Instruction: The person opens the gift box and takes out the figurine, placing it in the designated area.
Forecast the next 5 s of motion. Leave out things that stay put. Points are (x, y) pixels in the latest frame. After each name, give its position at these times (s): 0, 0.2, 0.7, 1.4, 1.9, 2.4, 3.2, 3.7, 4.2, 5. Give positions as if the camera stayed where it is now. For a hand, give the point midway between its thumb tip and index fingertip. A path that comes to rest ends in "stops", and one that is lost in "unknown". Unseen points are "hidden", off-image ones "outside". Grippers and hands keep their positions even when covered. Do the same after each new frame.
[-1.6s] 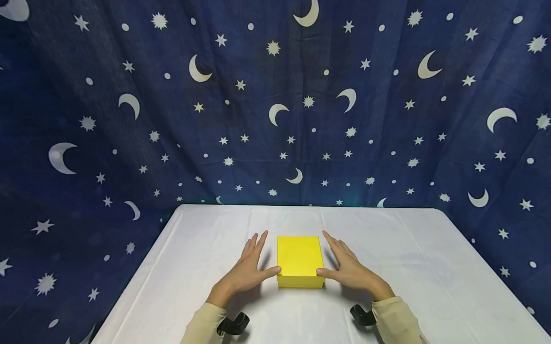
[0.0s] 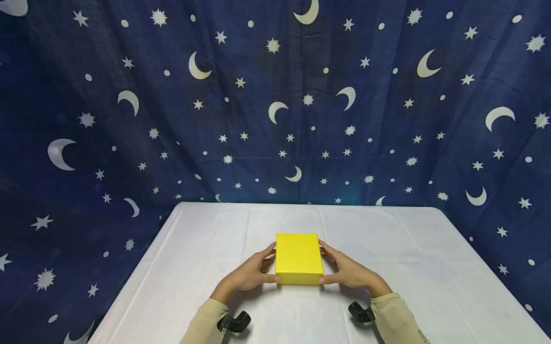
yellow gift box lid: (299, 254) (299, 254) (299, 255) (299, 254) (299, 254) (299, 251) (299, 249) (299, 247) (300, 243) (299, 236)
left hand: (281, 260) (281, 260) (281, 260) (281, 260) (281, 259) (281, 256) (281, 255) (281, 251) (280, 247) (276, 237)
right hand: (320, 261) (320, 260) (319, 260) (320, 260) (320, 258) (321, 257) (321, 255) (320, 251) (325, 239) (325, 233)

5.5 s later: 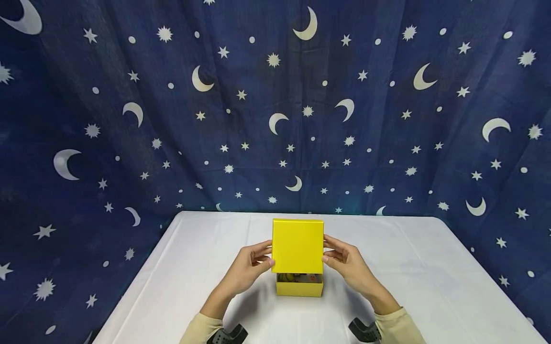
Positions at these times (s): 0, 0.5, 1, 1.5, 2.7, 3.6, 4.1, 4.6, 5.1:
yellow gift box lid: (298, 247) (297, 245) (299, 245) (302, 246) (292, 244) (279, 246) (265, 254) (255, 259) (245, 260)
left hand: (276, 252) (275, 251) (276, 250) (277, 245) (269, 241) (256, 245) (243, 253) (232, 259) (223, 261)
right hand: (324, 248) (322, 246) (327, 247) (327, 240) (320, 243) (305, 245) (289, 253) (277, 258) (268, 261)

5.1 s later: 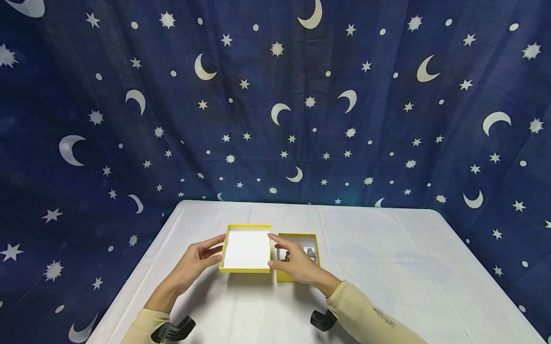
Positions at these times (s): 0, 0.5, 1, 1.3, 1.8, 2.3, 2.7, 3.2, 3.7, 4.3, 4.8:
yellow gift box lid: (247, 248) (237, 249) (237, 251) (237, 252) (237, 255) (237, 258) stops
left hand: (225, 248) (217, 247) (216, 248) (217, 250) (217, 253) (218, 255) (218, 258) (219, 254) (212, 241) (223, 232) (240, 229)
right hand: (269, 249) (258, 250) (256, 252) (256, 254) (255, 256) (255, 261) (255, 263) (254, 263) (259, 254) (269, 247) (278, 246)

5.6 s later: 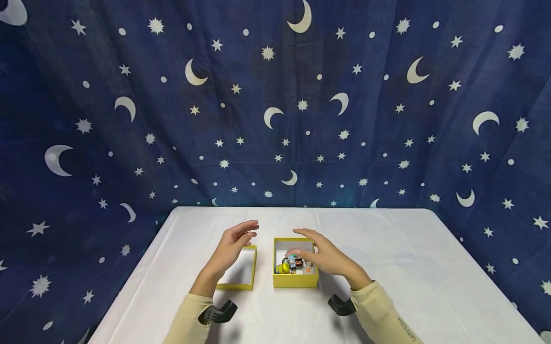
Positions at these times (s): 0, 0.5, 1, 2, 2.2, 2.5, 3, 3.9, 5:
small light blue figurine: (292, 261) (292, 261) (292, 261) (292, 261) (292, 261) (292, 261) (291, 260) (290, 254) (325, 226)
left hand: (257, 229) (266, 233) (267, 237) (278, 258) stops
right hand: (296, 242) (304, 241) (304, 241) (292, 251) (292, 255) (292, 259) (290, 263) (294, 254) (329, 224)

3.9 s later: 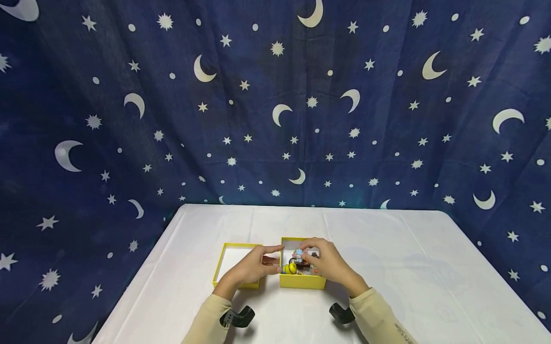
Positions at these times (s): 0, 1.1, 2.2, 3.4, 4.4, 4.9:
small light blue figurine: (298, 255) (334, 227) (353, 232) (350, 249) stops
right hand: (301, 255) (338, 225) (357, 231) (355, 248) stops

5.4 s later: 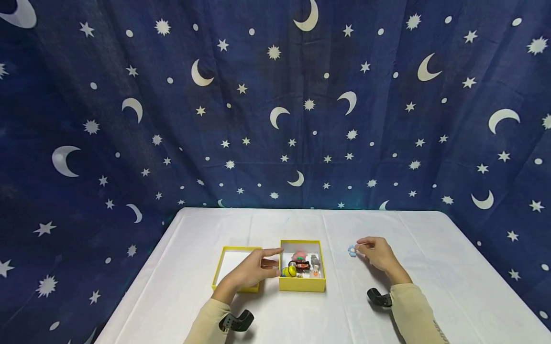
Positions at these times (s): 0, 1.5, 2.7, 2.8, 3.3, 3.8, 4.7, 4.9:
right hand: (361, 248) (326, 241) (290, 264) (290, 266) (292, 271) (293, 274) (293, 278) (290, 278)

